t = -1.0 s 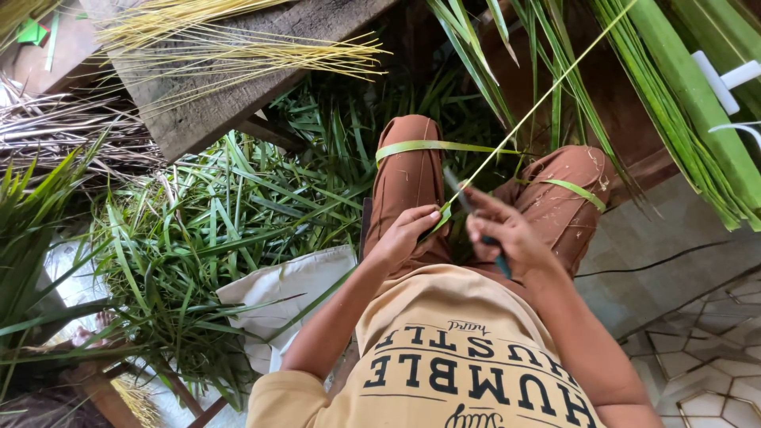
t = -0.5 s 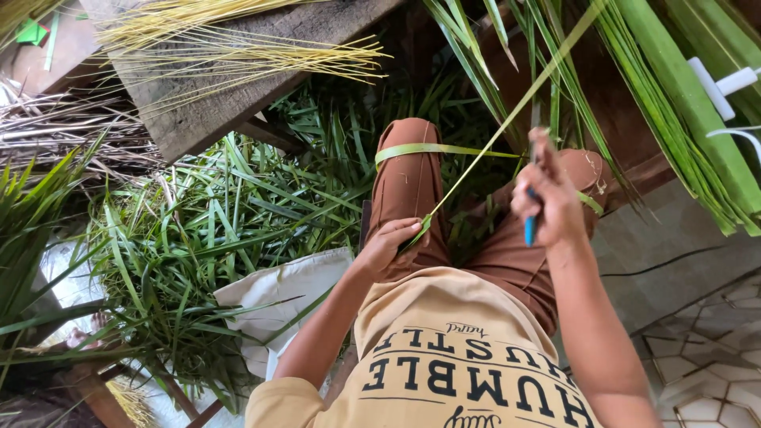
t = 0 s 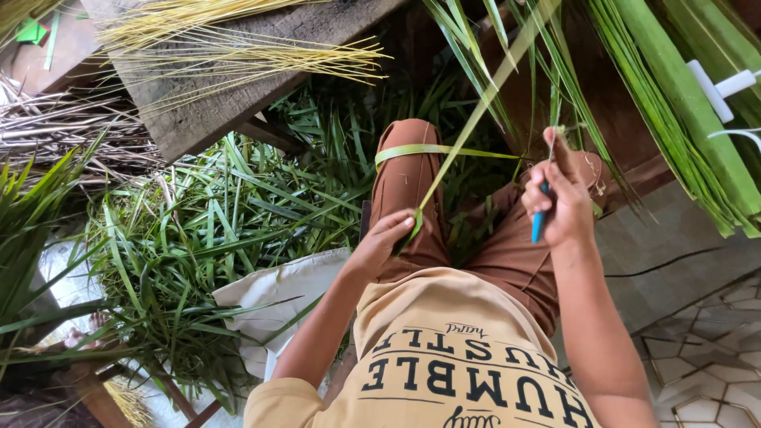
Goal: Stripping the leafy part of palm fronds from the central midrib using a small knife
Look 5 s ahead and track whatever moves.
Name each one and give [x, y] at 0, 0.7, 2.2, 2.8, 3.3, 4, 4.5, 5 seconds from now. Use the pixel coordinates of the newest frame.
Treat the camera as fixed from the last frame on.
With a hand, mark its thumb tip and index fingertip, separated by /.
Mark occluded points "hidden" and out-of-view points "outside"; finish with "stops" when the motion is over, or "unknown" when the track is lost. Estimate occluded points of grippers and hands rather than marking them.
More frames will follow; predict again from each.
small knife with blue handle: [545, 190] [495, 211] [466, 217] [488, 201] [491, 201] [467, 218] [476, 196] [496, 197]
palm leaflet with yellow midrib: [478, 115] [425, 202] [468, 183] [466, 202] [446, 192] [456, 188] [444, 204] [443, 190]
left hand: [413, 218]/[425, 217] [461, 202]/[457, 171] [449, 207]/[460, 209] [441, 231]/[457, 228] [422, 230]/[437, 220] [437, 219]/[447, 210] [425, 234]/[439, 227] [422, 223]/[435, 215]
right hand: [546, 165]/[553, 127] [496, 202]/[489, 176] [464, 226]/[476, 178] [484, 202]/[499, 154] [488, 194]/[504, 159] [463, 213]/[458, 188] [472, 187]/[467, 168] [492, 187]/[495, 173]

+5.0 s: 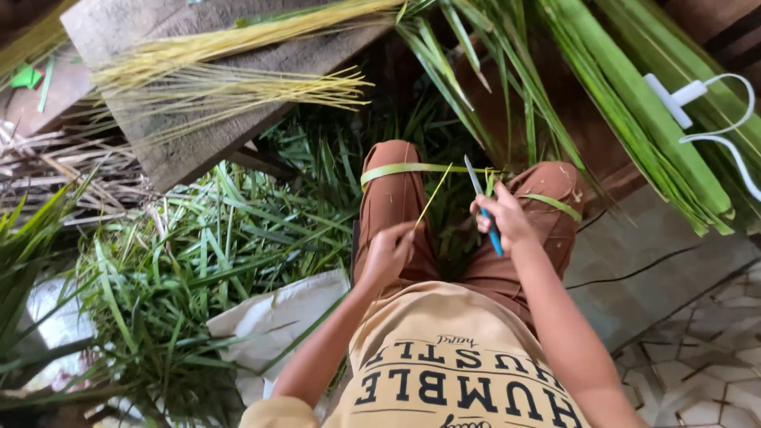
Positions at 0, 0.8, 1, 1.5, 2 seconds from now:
small knife with blue handle: [483, 206] [499, 201] [496, 199] [491, 200] [469, 226]
palm leaflet with yellow midrib: [429, 201] [461, 200] [452, 191] [457, 194] [461, 181]
left hand: [411, 234]/[423, 226] [435, 232]/[448, 224] [428, 232]/[434, 218] [428, 230]/[441, 223] [431, 222]/[440, 211]
right hand: [478, 196]/[480, 183] [495, 188]/[491, 158] [490, 193]/[491, 160] [485, 192]/[479, 160] [464, 219]/[458, 187]

